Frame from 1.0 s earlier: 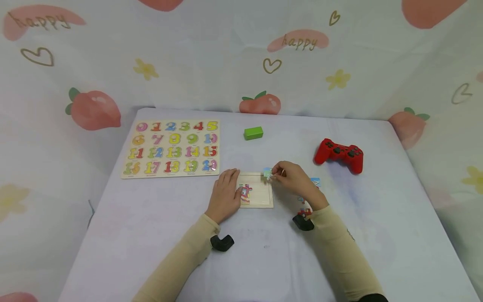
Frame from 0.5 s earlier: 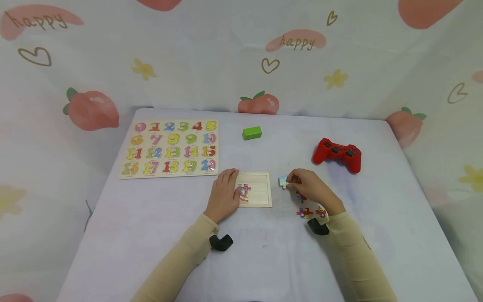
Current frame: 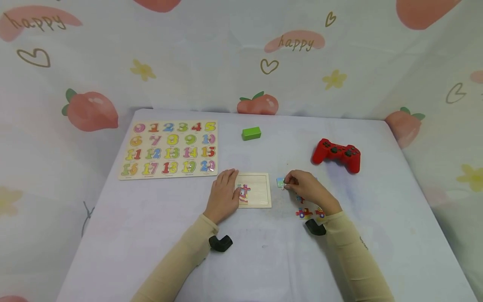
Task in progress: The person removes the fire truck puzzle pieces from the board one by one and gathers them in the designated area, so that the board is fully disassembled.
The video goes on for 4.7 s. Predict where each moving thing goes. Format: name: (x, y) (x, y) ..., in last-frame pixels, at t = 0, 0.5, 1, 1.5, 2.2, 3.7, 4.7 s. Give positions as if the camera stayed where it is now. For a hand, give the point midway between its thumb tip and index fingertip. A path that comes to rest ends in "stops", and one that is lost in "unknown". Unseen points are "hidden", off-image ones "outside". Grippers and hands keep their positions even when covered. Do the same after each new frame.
red and white truck cab puzzle piece: (244, 190) (244, 190) (244, 190) (244, 190) (242, 191) (284, 195) hidden
left hand: (237, 180) (237, 180) (239, 181) (241, 187) (241, 187) (242, 189) (242, 191)
right hand: (284, 187) (292, 181) (273, 183) (243, 191) (244, 186) (287, 193) (272, 191)

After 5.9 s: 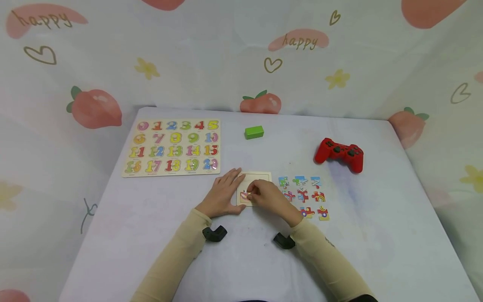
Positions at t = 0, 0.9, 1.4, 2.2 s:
red and yellow corner puzzle piece: (245, 197) (255, 194) (288, 198) (287, 210)
right hand: (246, 196) (258, 190) (291, 196) (290, 209)

